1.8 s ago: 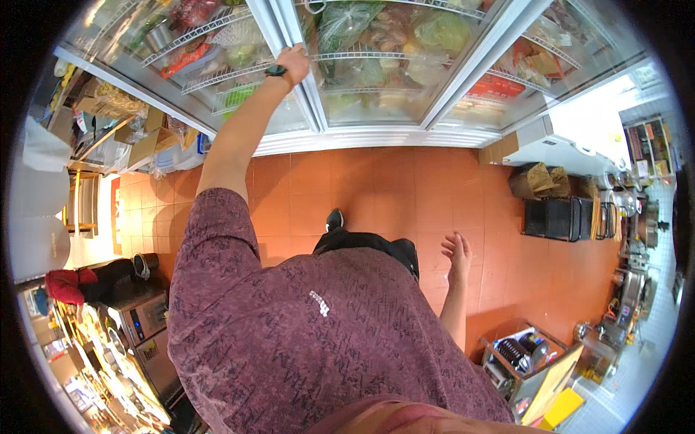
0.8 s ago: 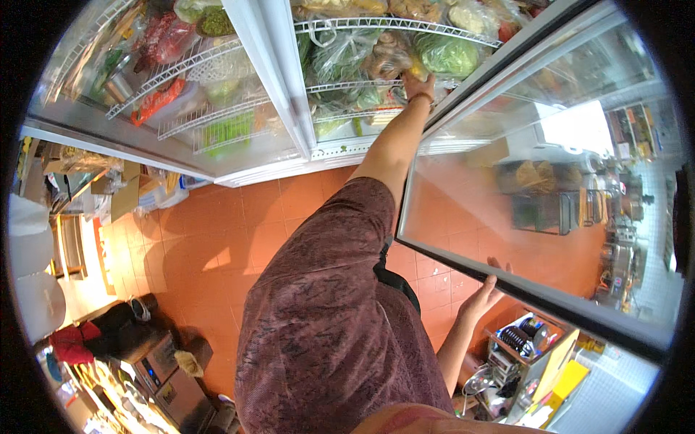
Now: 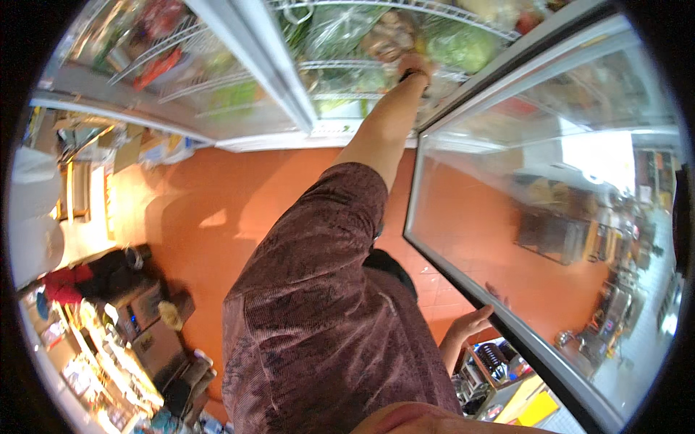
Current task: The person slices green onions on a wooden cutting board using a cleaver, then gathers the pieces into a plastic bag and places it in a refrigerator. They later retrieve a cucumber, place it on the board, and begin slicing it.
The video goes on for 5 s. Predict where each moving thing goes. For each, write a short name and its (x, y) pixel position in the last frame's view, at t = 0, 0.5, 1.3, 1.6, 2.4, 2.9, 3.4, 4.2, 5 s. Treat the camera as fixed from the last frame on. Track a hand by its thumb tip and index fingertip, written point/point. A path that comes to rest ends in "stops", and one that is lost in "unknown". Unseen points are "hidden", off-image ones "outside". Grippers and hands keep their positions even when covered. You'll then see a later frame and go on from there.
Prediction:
middle glass refrigerator door: (532, 206) (555, 212) (373, 36) (371, 28) stops
left glass refrigerator door: (163, 71) (163, 71) (163, 71) (197, 79) (112, 228) (130, 226) (138, 235) (152, 205) (166, 287)
yellow vegetable in clear plastic bag: (419, 52) (420, 39) (302, 218) (352, 162) (247, 155) (224, 99) (226, 104) (339, 186) (278, 327)
steel bowl: hidden hidden hidden hidden hidden hidden hidden (294, 170) (280, 405)
clear plastic wrap: hidden hidden hidden hidden hidden hidden hidden (292, 168) (279, 405)
pile of cucumber slices: hidden hidden hidden hidden hidden hidden hidden (293, 169) (281, 405)
left hand: (440, 66)/(421, 64) (419, 41)/(416, 51) (294, 201)/(300, 206) (261, 94)/(253, 90) (214, 253)/(213, 247) (192, 297)/(197, 303) (191, 303)/(192, 309) (252, 201)/(233, 204) (285, 425)/(275, 403)
right hand: (496, 310)/(492, 290) (489, 304)/(500, 293) (302, 230)/(300, 198) (343, 188)/(342, 169) (245, 127)/(235, 149) (218, 79)/(220, 87) (219, 91)/(223, 96) (318, 165)/(331, 170) (255, 332)/(270, 338)

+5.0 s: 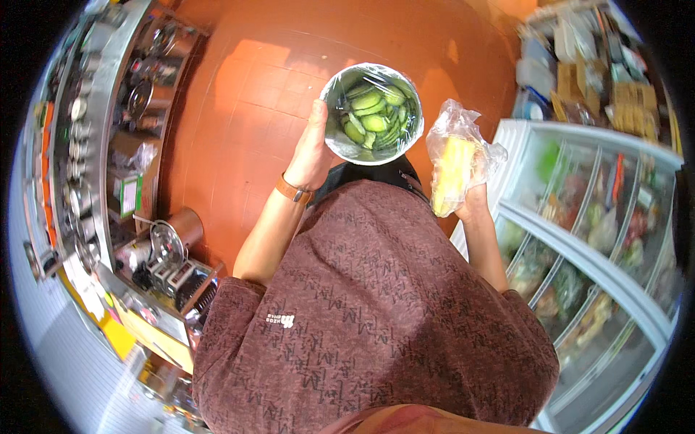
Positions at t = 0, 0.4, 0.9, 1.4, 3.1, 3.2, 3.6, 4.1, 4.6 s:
yellow vegetable in clear plastic bag: (456, 165) (352, 62) (162, 57) (108, 77) (99, 85) stops
steel bowl: (371, 114) (211, 66) (112, 113) (77, 131) hidden hidden hidden hidden hidden
clear plastic wrap: (371, 111) (210, 64) (111, 113) (77, 130) hidden hidden hidden hidden hidden
pile of cucumber slices: (372, 115) (210, 65) (114, 114) (78, 133) hidden hidden hidden hidden hidden
left hand: (318, 97)/(351, 88) (168, 87)/(199, 69) (98, 138)/(109, 124) (71, 151)/(78, 144) unknown
right hand: (481, 150)/(449, 146) (354, 38)/(332, 54) (146, 58)/(152, 58) (92, 85)/(100, 77) unknown

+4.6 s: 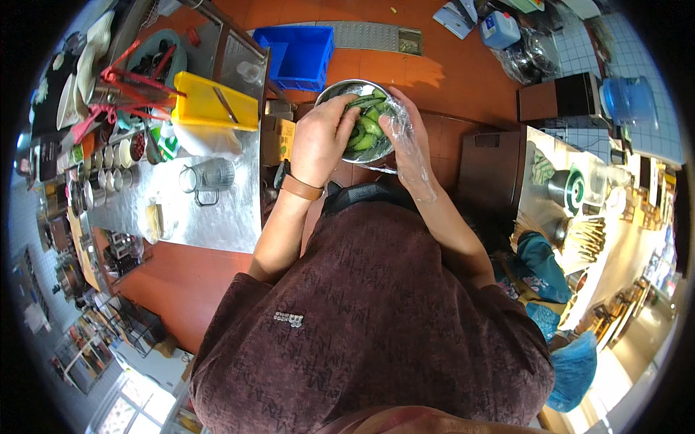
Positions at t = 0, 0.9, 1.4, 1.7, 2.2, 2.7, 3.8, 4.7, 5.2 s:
steel bowl: (356, 122) (319, 139) (295, 162) (299, 157) (352, 44) outside hidden hidden hidden
clear plastic wrap: (408, 141) (378, 156) (358, 173) (359, 167) (395, 53) outside outside hidden hidden
pile of cucumber slices: (366, 125) (318, 141) (295, 162) (305, 147) (352, 44) outside hidden hidden hidden
single cucumber slice: hidden (267, 154) (265, 336) hidden hidden hidden hidden hidden hidden
left hand: (356, 110)/(353, 95) (248, 142)/(268, 113) (279, 353)/(298, 281) (295, 175)/(294, 145) (327, 30)/(333, 34) outside unknown
right hand: (383, 117)/(390, 91) (341, 127)/(342, 112) (320, 147)/(323, 124) (323, 145)/(331, 120) (378, 36)/(388, 23) outside outside unknown

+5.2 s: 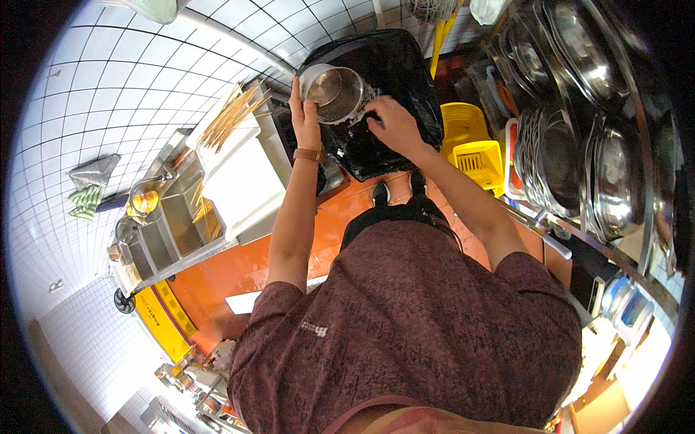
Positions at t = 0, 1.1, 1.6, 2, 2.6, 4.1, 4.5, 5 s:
steel bowl: (331, 94) (223, 234) (193, 257) (181, 231) (171, 209) (183, 209) (181, 217) (182, 211)
faucet lever: hidden hidden (159, 191) (173, 180) (155, 190) stops
left hand: (311, 97)/(297, 78) (211, 263)/(213, 232) (191, 272)/(194, 261) (179, 243)/(183, 236) (171, 214)/(172, 209) (180, 208)/(185, 207) (188, 223)/(191, 222) (191, 223)/(189, 217)
right hand: (369, 119)/(369, 106) (283, 163)/(281, 155) (184, 189)/(175, 185) (182, 172)/(176, 168) (166, 212)/(171, 196) (178, 217)/(180, 201) (170, 209)/(185, 197) (178, 211)/(188, 196)

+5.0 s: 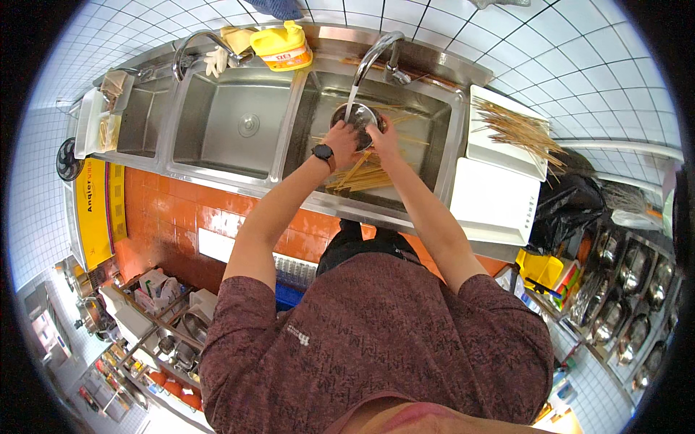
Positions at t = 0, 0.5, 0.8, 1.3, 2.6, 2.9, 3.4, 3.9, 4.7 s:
steel bowl: (356, 125) (361, 118) (356, 121) (369, 99) (358, 305) (407, 364) (446, 426) (410, 425) outside
left hand: (358, 153)/(355, 141) (367, 146)/(368, 132) (353, 145)/(351, 139) (342, 83)/(358, 96) (342, 319)/(345, 311) (405, 372)/(399, 367) (466, 414)/(457, 409) (476, 386)/(479, 377) outside
right hand: (365, 124)/(380, 116) (370, 110)/(391, 109) (359, 114)/(351, 116) (425, 94)/(437, 86) (342, 258)/(330, 239) (400, 374)/(386, 366) (447, 425)/(436, 433) (414, 424)/(399, 429) outside

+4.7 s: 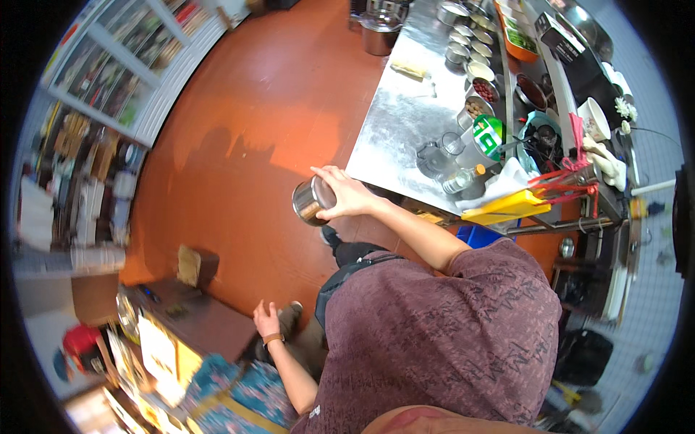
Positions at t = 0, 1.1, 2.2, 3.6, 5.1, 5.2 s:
yellow vegetable in clear plastic bag: (409, 69) (418, 69) outside outside stops
steel bowl: (314, 201) (286, 33) outside outside outside outside
left hand: (272, 303)/(262, 299) (284, 37)/(281, 25) outside outside outside outside
right hand: (322, 216)/(317, 166) (379, 45)/(385, 53) outside outside outside outside

